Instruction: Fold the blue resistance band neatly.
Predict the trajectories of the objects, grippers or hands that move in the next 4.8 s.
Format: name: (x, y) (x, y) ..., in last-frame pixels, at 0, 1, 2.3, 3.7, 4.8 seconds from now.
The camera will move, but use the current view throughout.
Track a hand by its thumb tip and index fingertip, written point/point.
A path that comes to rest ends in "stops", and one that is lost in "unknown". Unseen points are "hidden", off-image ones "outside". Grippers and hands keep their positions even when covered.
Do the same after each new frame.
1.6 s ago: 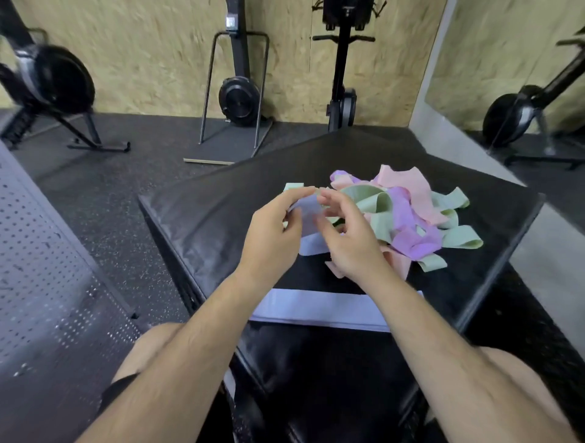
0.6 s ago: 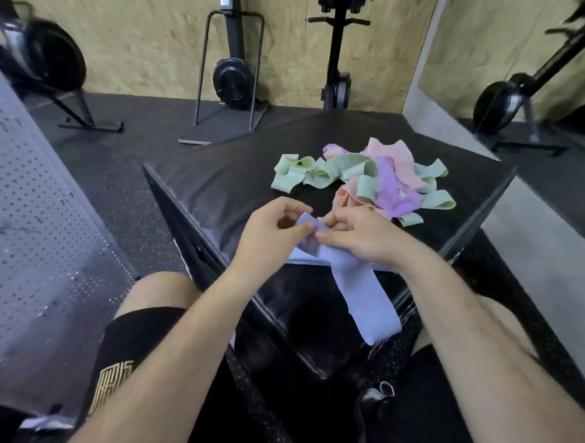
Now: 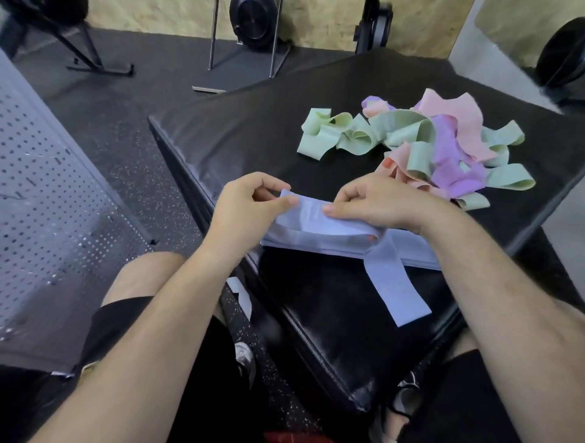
blue resistance band: (364, 239) (364, 246) (369, 231) (351, 237) (349, 238)
left hand: (293, 196)/(288, 190) (308, 219)/(304, 202) (364, 239)/(350, 211) (414, 254)/(423, 227) (429, 247)/(434, 212)
right hand: (323, 208)/(339, 221) (311, 223)/(329, 227) (372, 230)/(404, 230) (448, 249)/(452, 234) (450, 220)/(444, 219)

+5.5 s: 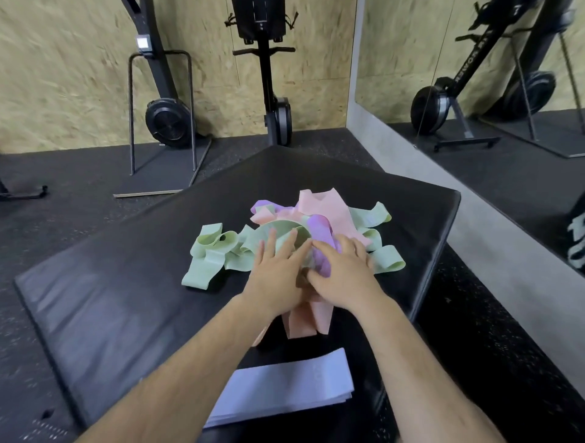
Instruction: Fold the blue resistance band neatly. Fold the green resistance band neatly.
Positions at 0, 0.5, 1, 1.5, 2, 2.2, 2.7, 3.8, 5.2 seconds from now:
stack of blue resistance bands: (270, 393) (270, 393) (270, 393) (257, 398) (251, 397) (257, 396) (249, 411) (214, 435) (109, 275)
purple resistance band: (321, 237) (315, 249) stops
left hand: (311, 282)/(310, 237) (281, 259)/(294, 242) (280, 291)/(286, 260) (262, 399)/(257, 346) (258, 412)/(258, 366) (255, 380)/(256, 361) (249, 401)/(244, 376) outside (46, 290)/(26, 283)
right hand: (309, 269)/(311, 240) (329, 254)/(325, 244) (316, 292)/(311, 291) (269, 386)/(275, 354) (266, 403)/(268, 362) (263, 403)/(269, 365) (268, 410)/(267, 365) (320, 408)/(322, 391) (173, 248)/(172, 242)

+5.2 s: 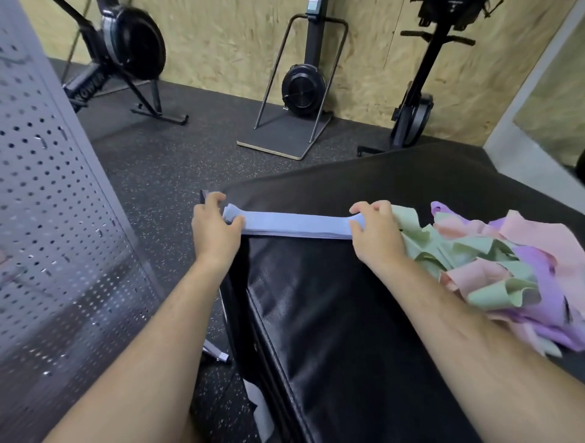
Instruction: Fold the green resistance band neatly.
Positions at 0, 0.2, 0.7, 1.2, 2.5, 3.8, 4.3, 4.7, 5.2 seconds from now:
stack of blue resistance bands: (294, 225) (292, 225) (282, 224) stops
green resistance band: (413, 233) (413, 233) (385, 239) (404, 248) (529, 233) outside outside outside (468, 422)
left hand: (240, 216)/(227, 203) (238, 217)/(235, 219) (349, 238)/(347, 231) (393, 268)/(395, 262) (573, 166)/(535, 170) outside outside outside (365, 356)/(355, 364)
right hand: (356, 222)/(353, 215) (355, 226)/(353, 231) (396, 244)/(392, 237) (421, 272)/(411, 266) outside outside outside outside (429, 401)/outside

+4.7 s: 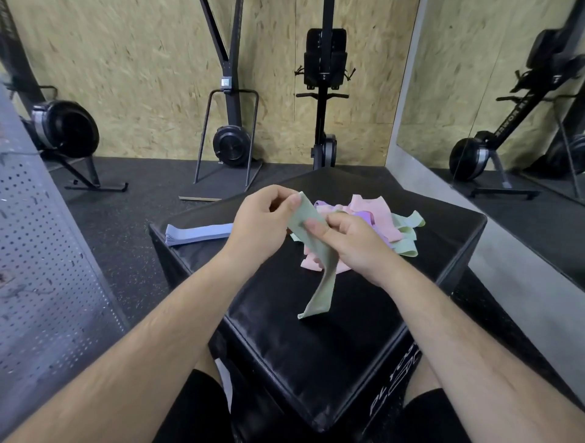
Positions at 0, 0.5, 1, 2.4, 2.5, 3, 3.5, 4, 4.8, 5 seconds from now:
green resistance band: (324, 258) (311, 288) (282, 296) (309, 297) (307, 297) (309, 296) (292, 294) (292, 294) (302, 296) (302, 296)
left hand: (293, 194)/(300, 202) (255, 271)/(252, 279) (239, 281)/(234, 283) (319, 302)/(314, 280) (322, 300)/(317, 284) (323, 299)/(322, 286) (351, 299)/(350, 286) (351, 299)/(354, 290) (333, 247)/(344, 240) (332, 251)/(345, 250)
right hand: (307, 221)/(309, 239) (290, 283)/(314, 290) (279, 284)/(297, 288) (316, 290)/(331, 289) (316, 290)/(331, 290) (345, 295)/(353, 290) (363, 294)/(363, 291) (368, 294)/(360, 292) (350, 240)/(343, 238) (344, 223)/(352, 227)

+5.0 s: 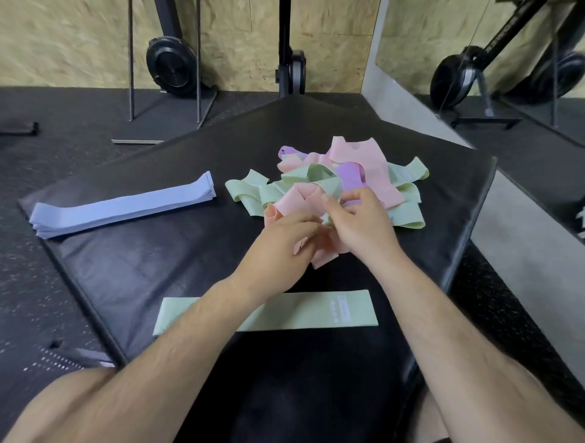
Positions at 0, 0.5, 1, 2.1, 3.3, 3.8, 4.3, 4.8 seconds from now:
green resistance band: (329, 196) (346, 225) (412, 72) (326, 244) (311, 341) (254, 317) (256, 309) (258, 309)
purple resistance band: (350, 178) (350, 178) (387, 176) (378, 215) stops
left hand: (308, 238)/(328, 235) (337, 237)/(337, 210) (406, 45)/(406, 31) (355, 96)/(333, 99) (229, 231)/(224, 251) (169, 300)/(169, 308) (168, 296)/(172, 297) (163, 297)/(166, 295)
right hand: (325, 193)/(338, 197) (355, 220)/(357, 200) (428, 35)/(430, 11) (377, 153)/(419, 100) (242, 281)/(263, 297) (221, 309)/(235, 312) (216, 300)/(245, 306) (213, 301)/(250, 297)

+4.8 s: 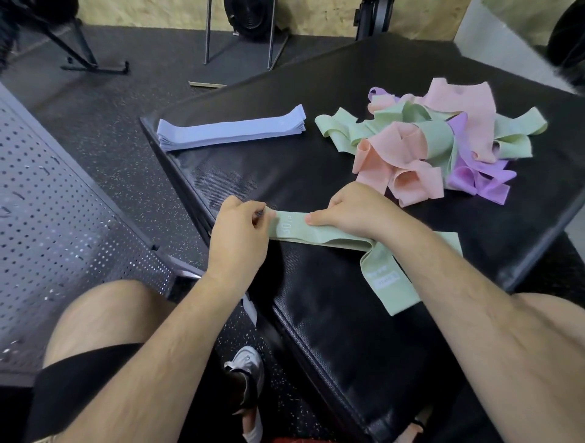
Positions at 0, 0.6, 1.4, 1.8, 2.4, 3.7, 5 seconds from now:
green resistance band: (343, 235) (347, 228) (361, 234) (365, 232) (333, 231) (338, 232) (367, 244)
left hand: (266, 208)/(265, 208) (309, 227)/(296, 196) (362, 235)/(352, 207) (369, 239)/(353, 200) (420, 253)/(406, 219) (421, 255)/(420, 242) (386, 112)/(393, 109)
right hand: (307, 219)/(341, 220) (334, 217)/(357, 227) (354, 229)/(382, 231) (395, 233)/(415, 234) (419, 237)/(428, 241) (454, 244)/(442, 243) (434, 137)/(418, 122)

